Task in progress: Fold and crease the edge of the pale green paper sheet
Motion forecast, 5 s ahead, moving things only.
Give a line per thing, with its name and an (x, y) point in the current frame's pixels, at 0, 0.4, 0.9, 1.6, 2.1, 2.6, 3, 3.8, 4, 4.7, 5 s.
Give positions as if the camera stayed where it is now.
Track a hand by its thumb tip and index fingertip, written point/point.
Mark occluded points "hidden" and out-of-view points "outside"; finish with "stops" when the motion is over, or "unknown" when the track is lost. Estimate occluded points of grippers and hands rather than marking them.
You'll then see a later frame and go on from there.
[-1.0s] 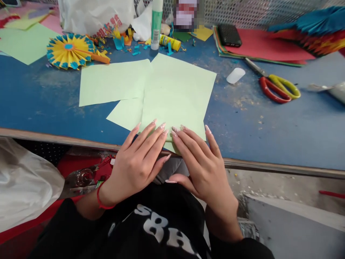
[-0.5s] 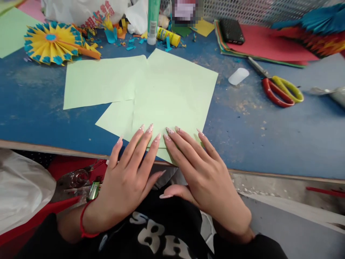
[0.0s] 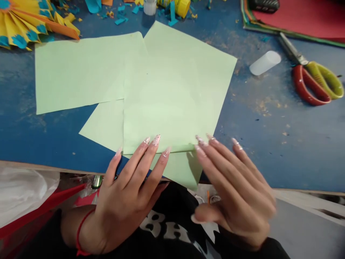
pale green paper sheet with a folded edge: (163, 105) (169, 95) (168, 96) (174, 96) (179, 95) (174, 92) (176, 92) (173, 91) (173, 93) (175, 92) (179, 95)
left hand: (164, 178)/(167, 150) (175, 188)/(171, 143) (156, 176)/(162, 148) (206, 203)/(190, 147) (141, 140)/(140, 126) (141, 133)/(132, 137) (139, 131)/(131, 136) (161, 162)/(167, 143) (165, 172)/(160, 145) (164, 170)/(151, 127) (163, 182)/(152, 145)
right hand: (191, 215)/(197, 148) (181, 194)/(184, 147) (188, 179)/(196, 141) (196, 173)/(199, 150) (194, 148)/(197, 146) (166, 134)/(178, 145) (169, 135)/(179, 144) (170, 134)/(178, 143) stops

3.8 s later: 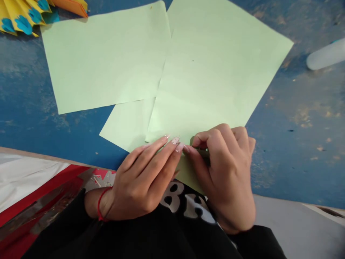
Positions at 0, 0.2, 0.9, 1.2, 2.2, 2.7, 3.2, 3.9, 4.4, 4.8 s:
pale green paper sheet with a folded edge: (196, 94) (195, 93) (198, 94) (204, 99) (199, 98) (206, 91) (207, 89) (206, 90) (205, 94) (203, 94)
left hand: (175, 168)/(183, 151) (179, 176)/(175, 149) (177, 172)/(168, 133) (175, 183)/(168, 151) (193, 182)/(176, 142) (190, 182)/(176, 138) (189, 188)/(179, 140) (185, 182)/(180, 140) (186, 183)/(174, 137) (185, 182)/(176, 137)
right hand: (187, 141)/(194, 150) (189, 142)/(194, 149) (187, 141)/(195, 150) (189, 142)/(194, 152) (190, 144)/(193, 152) (192, 143)/(194, 152) (192, 143)/(196, 153) (210, 148)/(219, 162) (216, 147)/(224, 162) (215, 147)/(224, 162)

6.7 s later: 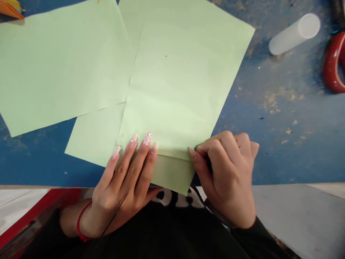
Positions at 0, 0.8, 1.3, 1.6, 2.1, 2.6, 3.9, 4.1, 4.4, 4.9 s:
pale green paper sheet with a folded edge: (171, 94) (170, 94) (173, 93) (174, 92) (175, 97) (165, 93) (160, 91) (161, 90) (163, 96) (156, 141)
left hand: (165, 185)/(156, 149) (166, 177)/(173, 152) (164, 178)/(169, 153) (164, 181)/(159, 145) (134, 182)/(116, 135) (166, 189)/(179, 167) (129, 178)/(131, 154) (132, 176)/(130, 154) (161, 194)/(146, 157) (136, 195)/(123, 144)
right hand: (193, 148)/(201, 161) (196, 145)/(204, 162) (169, 187)/(165, 165) (170, 187)/(168, 161) (190, 188)/(190, 165) (186, 172)/(178, 159) (173, 193)/(166, 153) (193, 182)/(195, 150) (190, 180)/(197, 154) (190, 184)/(193, 158)

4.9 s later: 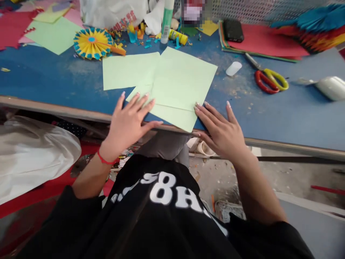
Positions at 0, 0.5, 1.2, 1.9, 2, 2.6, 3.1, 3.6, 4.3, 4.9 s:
pale green paper sheet with a folded edge: (177, 86) (177, 84) (161, 100) (182, 106) (184, 112) (169, 133) (165, 130) (173, 123) (180, 102) (174, 99)
left hand: (161, 121)/(156, 100) (137, 116)/(134, 103) (165, 104)/(163, 119) (155, 113)/(138, 126) (156, 117)/(138, 129) (159, 119)/(148, 120) (149, 103)/(131, 115) unknown
right hand: (194, 132)/(194, 105) (195, 118)/(190, 107) (178, 111)/(178, 116) (160, 122)/(156, 119) (162, 120)/(155, 110) (188, 110)/(190, 114) (203, 110)/(205, 111) (207, 95)/(209, 91) (194, 108)/(180, 108) (186, 119)/(185, 123)

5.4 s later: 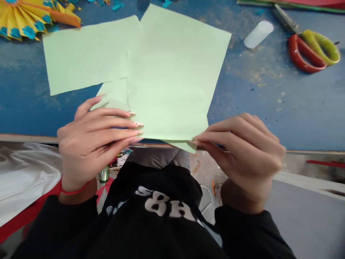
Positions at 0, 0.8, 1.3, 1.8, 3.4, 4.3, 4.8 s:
pale green paper sheet with a folded edge: (167, 97) (168, 93) (168, 91) (166, 91) (168, 89) (164, 93) (167, 97)
left hand: (136, 134)/(152, 134) (139, 121)/(136, 128) (149, 138)/(170, 127) (176, 162)/(173, 121) (136, 141)/(148, 132) (140, 153)/(155, 133) (133, 150)/(150, 138)
right hand: (196, 141)/(194, 145) (195, 121)/(206, 134) (200, 115)/(209, 130) (201, 117)/(205, 128) (176, 154)/(163, 134) (208, 144)/(202, 112) (193, 140)/(197, 110)

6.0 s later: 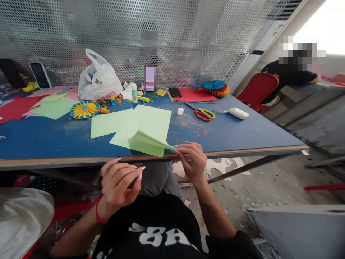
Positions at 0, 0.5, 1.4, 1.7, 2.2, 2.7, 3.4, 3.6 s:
pale green paper sheet with a folded edge: (150, 141) (105, 125) (152, 134) (146, 135) (149, 138) (145, 139) (146, 137) (148, 136)
left hand: (140, 169)/(145, 168) (122, 133)/(122, 142) (142, 149)/(147, 148) (142, 150)/(143, 150) (139, 151)/(140, 152) (142, 153)/(142, 152) stops
right hand: (176, 149)/(174, 152) (141, 164)/(142, 161) (165, 147)/(160, 150) (162, 148)/(159, 150) (162, 149)/(159, 151) (163, 149)/(161, 147) (160, 149)/(160, 151) (162, 150)/(160, 151)

